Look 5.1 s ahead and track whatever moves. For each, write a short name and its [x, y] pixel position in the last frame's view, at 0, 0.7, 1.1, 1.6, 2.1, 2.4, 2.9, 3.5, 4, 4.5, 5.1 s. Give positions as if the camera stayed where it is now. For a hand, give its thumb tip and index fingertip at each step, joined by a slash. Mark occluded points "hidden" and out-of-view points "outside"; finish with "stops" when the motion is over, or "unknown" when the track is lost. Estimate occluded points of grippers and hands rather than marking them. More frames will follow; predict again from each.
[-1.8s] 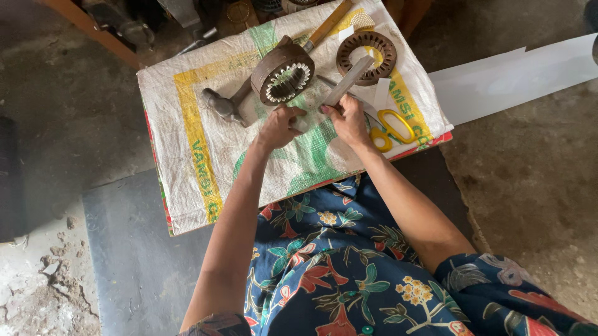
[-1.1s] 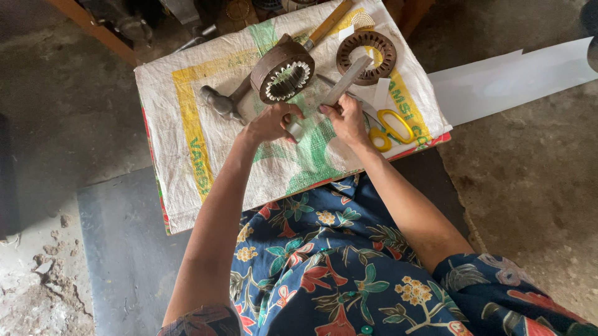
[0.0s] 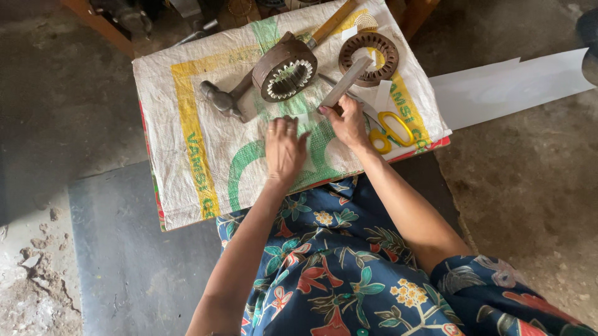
steel ruler: [345, 84] [323, 83] [319, 83] [318, 82] [318, 81] [319, 79] [329, 77] [317, 93] [313, 96] [314, 95] [355, 84]
left hand: [310, 130]/[294, 118] [323, 141]/[306, 118] [324, 141]/[305, 119] [324, 142]/[307, 125] [325, 142]/[306, 126] [325, 142]/[306, 126] [323, 141]/[308, 122] [302, 141]/[275, 96] [299, 139]/[288, 96] [300, 139]/[288, 97] [290, 133]/[279, 105]
right hand: [321, 108]/[325, 100] [305, 113]/[317, 108] [307, 111]/[314, 109] [303, 110]/[319, 110] [305, 108]/[318, 109] [307, 105]/[316, 105] [311, 103]/[313, 102] [308, 113]/[307, 109] [308, 115]/[314, 115] [309, 118]/[311, 114] [315, 124]/[317, 105]

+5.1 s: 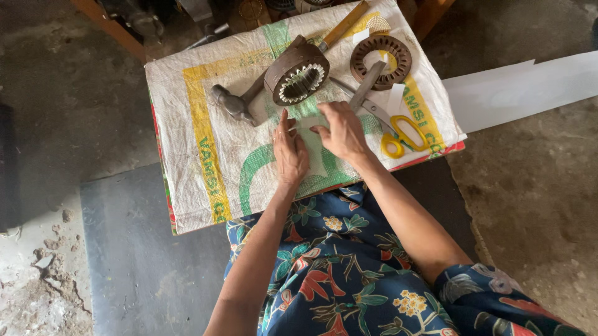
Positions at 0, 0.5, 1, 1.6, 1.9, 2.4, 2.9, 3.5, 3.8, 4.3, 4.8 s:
left hand: [294, 137]/[283, 109] [304, 119]/[294, 112] [299, 124]/[300, 118] [300, 123]/[298, 120] [298, 125]/[297, 121] [298, 126]/[297, 123] [301, 134]/[299, 125] [304, 128]/[303, 127] stops
right hand: [319, 127]/[321, 108] [317, 125]/[312, 115] [311, 129]/[306, 112] [314, 129]/[306, 114] [316, 128]/[305, 116] [313, 130]/[304, 118] [310, 130]/[308, 125] [306, 131]/[307, 129] [299, 142]/[301, 128] [305, 135]/[307, 129] [305, 134]/[309, 132]

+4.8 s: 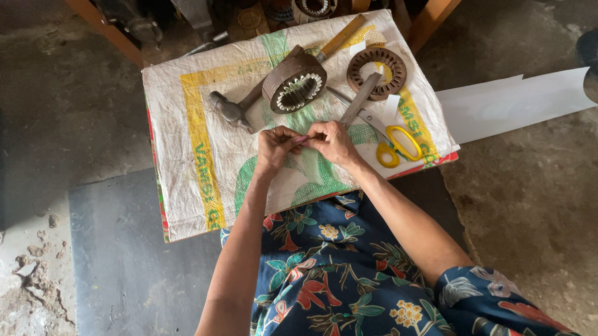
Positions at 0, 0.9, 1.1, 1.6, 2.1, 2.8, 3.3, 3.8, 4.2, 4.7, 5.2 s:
small translucent insulation paper piece: [307, 138] [312, 102] [312, 101] [312, 101] [311, 98] stops
left hand: [301, 138]/[302, 138] [271, 115]/[253, 98] [264, 98]/[258, 81] [301, 111]/[268, 84] [293, 109]/[273, 90] [292, 109]/[272, 88] [291, 110]/[272, 89] [294, 111]/[272, 90] [293, 111]/[272, 90] [294, 110]/[269, 87] [294, 109]/[274, 89]
right hand: [304, 144]/[308, 142] [319, 105]/[317, 106] [321, 107]/[316, 108] [322, 105]/[318, 104] [321, 103]/[318, 104] [319, 105]/[315, 105] [316, 102]/[314, 101] [317, 103]/[317, 102] [316, 102]/[313, 103] [317, 102]/[315, 102] [315, 95]/[314, 96]

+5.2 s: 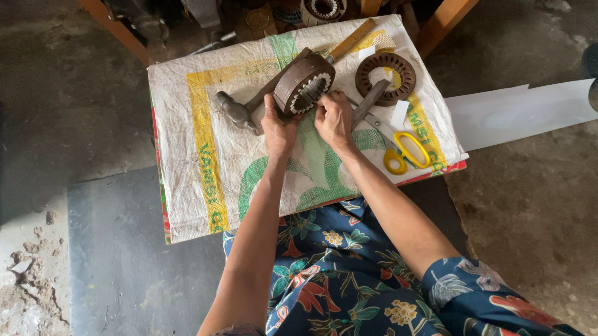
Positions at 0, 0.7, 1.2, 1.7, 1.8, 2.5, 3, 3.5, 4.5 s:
right hand: [323, 99]/[321, 100] [323, 103]/[319, 105] [323, 110]/[321, 101] [320, 106]/[321, 103] [318, 108]/[318, 103] [324, 100]/[322, 100] [324, 109]/[327, 96] [324, 111]/[328, 105] [324, 112]/[324, 115]

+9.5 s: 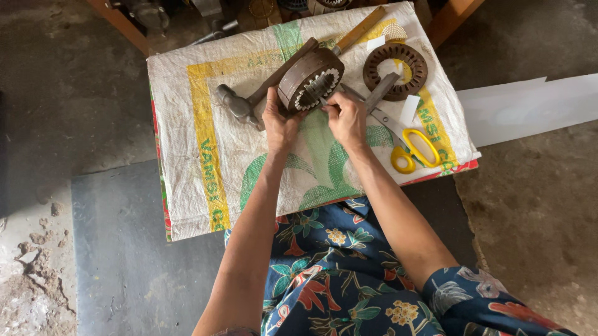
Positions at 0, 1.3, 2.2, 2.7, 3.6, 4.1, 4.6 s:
right hand: [330, 104]/[328, 105] [319, 107]/[339, 61] [317, 98]/[336, 69] [317, 104]/[340, 58] [320, 98]/[333, 64] [368, 118]/[377, 98] [383, 115]/[389, 89]

